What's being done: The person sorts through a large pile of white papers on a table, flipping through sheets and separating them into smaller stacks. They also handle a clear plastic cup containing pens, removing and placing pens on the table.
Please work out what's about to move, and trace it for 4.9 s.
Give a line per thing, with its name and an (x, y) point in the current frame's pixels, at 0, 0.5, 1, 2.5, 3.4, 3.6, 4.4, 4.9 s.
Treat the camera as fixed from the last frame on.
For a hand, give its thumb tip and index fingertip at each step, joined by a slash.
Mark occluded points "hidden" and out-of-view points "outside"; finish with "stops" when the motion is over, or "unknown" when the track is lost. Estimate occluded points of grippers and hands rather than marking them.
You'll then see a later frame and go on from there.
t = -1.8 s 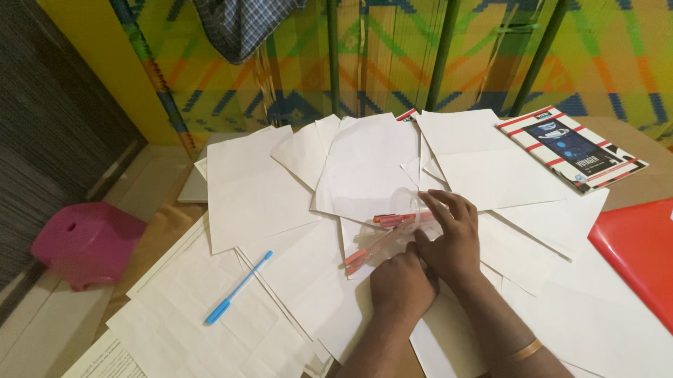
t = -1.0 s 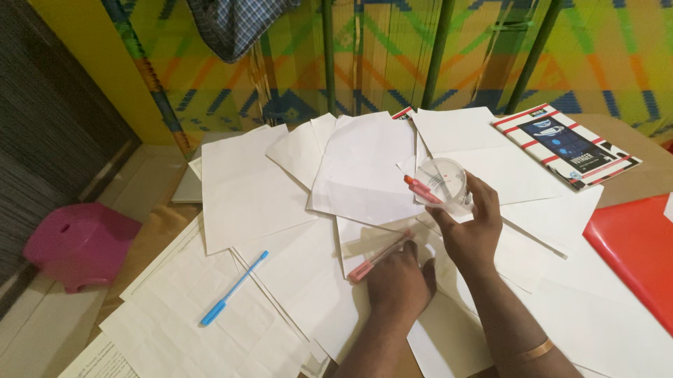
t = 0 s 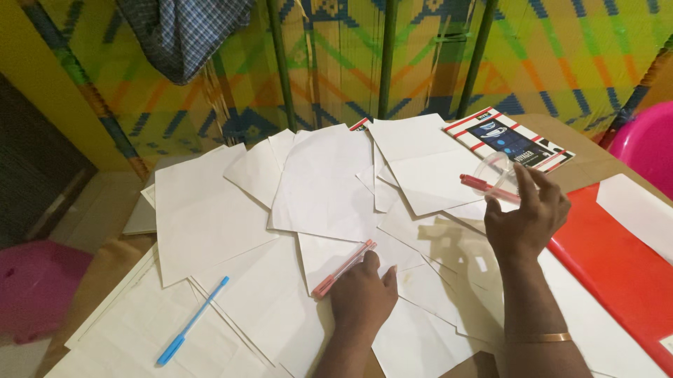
clear plastic cup: (501, 182) (492, 193) (487, 186) (643, 142) outside outside (492, 224) (407, 252)
orange-red pen: (490, 189) (453, 201) (408, 214) stops
pink pen: (503, 195) (468, 199) (470, 191) (605, 133) (638, 231) (636, 234) (653, 279) (653, 279)
translucent pale pink pen: (345, 270) (345, 270) (345, 270) (345, 270) (345, 270) (345, 270) (358, 265) (342, 270)
left hand: (393, 270)/(374, 264) (394, 270)/(375, 265) (395, 271)/(375, 267) (392, 271)/(375, 266) (394, 269)/(378, 271) (393, 266)/(381, 273) (371, 274)/(366, 260) (372, 277)/(371, 257)
right hand: (491, 199)/(511, 173) (480, 210)/(475, 179) (475, 208)/(493, 172) (598, 155)/outside outside outside (479, 255)/(481, 204) (426, 259)/(414, 220)

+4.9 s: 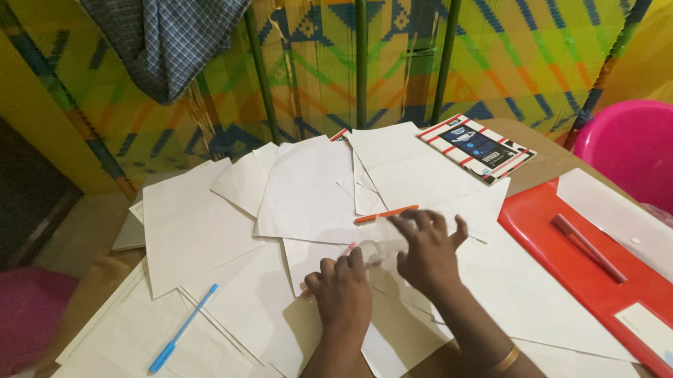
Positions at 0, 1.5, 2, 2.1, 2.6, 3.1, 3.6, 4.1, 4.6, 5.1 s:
clear plastic cup: (387, 250) (588, 208) (619, 229) (621, 229) (623, 224) (618, 220) (599, 213) (473, 208) (600, 171) (633, 232)
translucent pale pink pen: (328, 272) (385, 256) (434, 209) (442, 197) (464, 175) stops
left hand: (356, 277)/(355, 258) (393, 263)/(399, 252) (435, 225)/(454, 209) (446, 213)/(462, 200) (470, 187)/(480, 179) (469, 191)/(480, 178) (464, 199)/(468, 183) (406, 243)/(402, 227) (389, 282)/(387, 268) (398, 285)/(395, 270)
right hand: (405, 256)/(392, 220) (609, 231)/(581, 198) (634, 249)/(594, 208) (634, 248)/(596, 208) (637, 251)/(594, 208) (637, 250)/(593, 207) (619, 241)/(576, 204) (495, 219)/(477, 180) (570, 238)/(636, 169) (611, 242)/(655, 225)

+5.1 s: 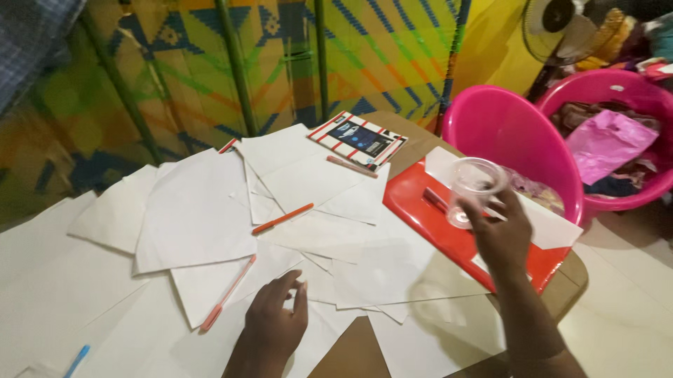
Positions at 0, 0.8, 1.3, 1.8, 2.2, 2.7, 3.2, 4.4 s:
clear plastic cup: (473, 193) (533, 231) hidden hidden hidden hidden (546, 227) (546, 227)
left hand: (303, 286)/(298, 272) (306, 279)/(299, 268) (346, 305)/(339, 291) (379, 343)/(380, 329) (378, 344)/(378, 330) (383, 333)/(361, 308) (381, 331)/(360, 334) (319, 309)/(324, 311)
right hand: (464, 204)/(490, 184) (531, 229)/(556, 220) (361, 194)/(347, 187) (416, 210)/(380, 191) (416, 213)/(378, 191) (411, 213)/(371, 196) (398, 209)/(355, 200) (457, 230)/(411, 257)

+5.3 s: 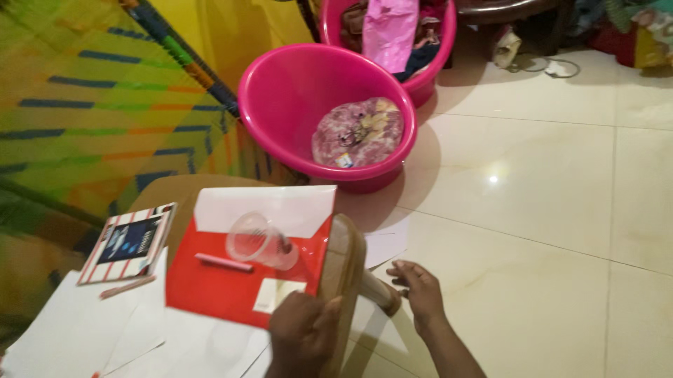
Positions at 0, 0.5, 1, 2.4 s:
left hand: (329, 306)/(319, 318) (351, 260)/(340, 274) (351, 257)/(346, 266) outside
right hand: (403, 264)/(393, 266) (419, 264)/(412, 265) (413, 269)/(398, 275) outside

